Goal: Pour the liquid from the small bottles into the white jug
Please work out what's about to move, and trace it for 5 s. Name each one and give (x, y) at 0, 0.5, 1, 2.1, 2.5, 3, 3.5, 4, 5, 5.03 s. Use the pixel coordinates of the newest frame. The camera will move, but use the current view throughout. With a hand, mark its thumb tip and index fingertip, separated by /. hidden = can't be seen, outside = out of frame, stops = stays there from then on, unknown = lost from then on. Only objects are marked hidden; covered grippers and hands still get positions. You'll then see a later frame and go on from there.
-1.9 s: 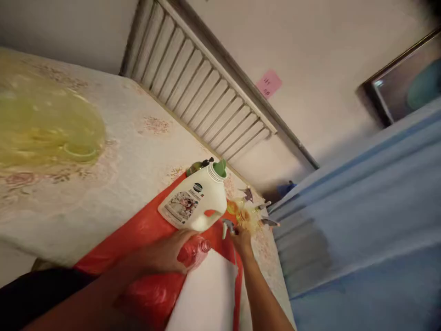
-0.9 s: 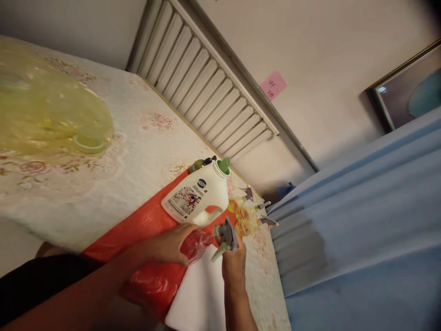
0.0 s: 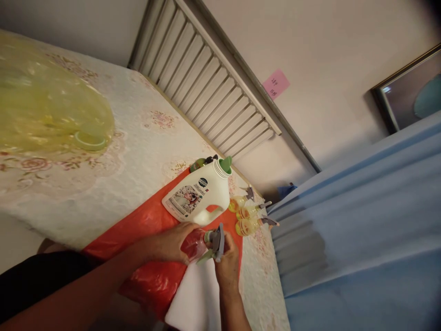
pink translucent spray bottle: (194, 245) (194, 244) (192, 247) (194, 245) (195, 245) (195, 245) (195, 244) (197, 243) (208, 242) (210, 242)
grey and green trigger spray head: (217, 241) (219, 240) (212, 237) (219, 234) (218, 234) (219, 234) (221, 233) (224, 234) (237, 237) (241, 236)
right hand: (209, 244)/(210, 238) (211, 243)/(210, 230) (204, 240)/(213, 235) (207, 241)/(209, 232) (208, 242)/(211, 228) (208, 242)/(210, 231) (208, 241)/(209, 232) (208, 239)/(210, 232) (209, 249)/(216, 237) (212, 247)/(220, 236)

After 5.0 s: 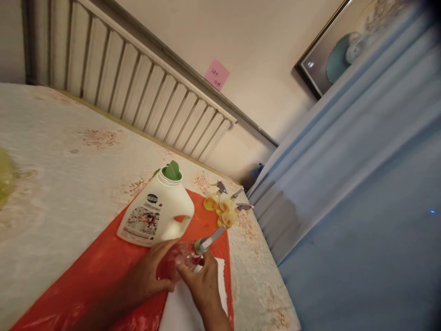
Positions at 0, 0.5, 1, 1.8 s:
pink translucent spray bottle: (178, 261) (210, 223) (208, 218) (207, 218)
grey and green trigger spray head: (209, 241) (232, 207) (225, 203) (223, 204)
left hand: (173, 280)/(177, 240) (170, 268)/(177, 248) (163, 264)/(171, 247) (114, 241)/(115, 241)
right hand: (184, 264)/(190, 249) (215, 213)/(221, 212) (218, 207)/(221, 209) unknown

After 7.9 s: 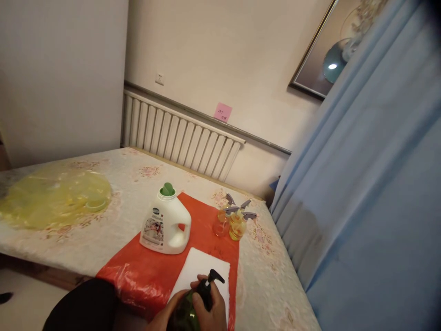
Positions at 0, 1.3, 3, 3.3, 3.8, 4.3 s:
dark green bottle: hidden (181, 319) (158, 275) (158, 274) (160, 272) (170, 266)
black pump head with tube: (209, 280) (214, 279) (220, 239) stops
right hand: (195, 291)/(198, 279) (207, 283)/(211, 274) (222, 238)/(222, 235) (210, 259)/(210, 259) (205, 276)/(201, 273) (208, 276)/(201, 275)

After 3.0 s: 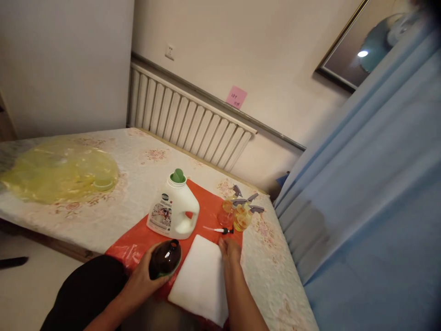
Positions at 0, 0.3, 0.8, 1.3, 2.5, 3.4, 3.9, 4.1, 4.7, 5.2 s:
dark green bottle: (165, 259) (165, 258) (167, 256) (177, 251) hidden (174, 253) stops
left hand: (168, 270)/(162, 244) (168, 268)/(161, 243) (172, 264)/(163, 241) (178, 260)/(171, 238) unknown
right hand: (228, 228)/(228, 225) (215, 248)/(215, 248) (210, 263)/(207, 260) (213, 264)/(206, 262) unknown

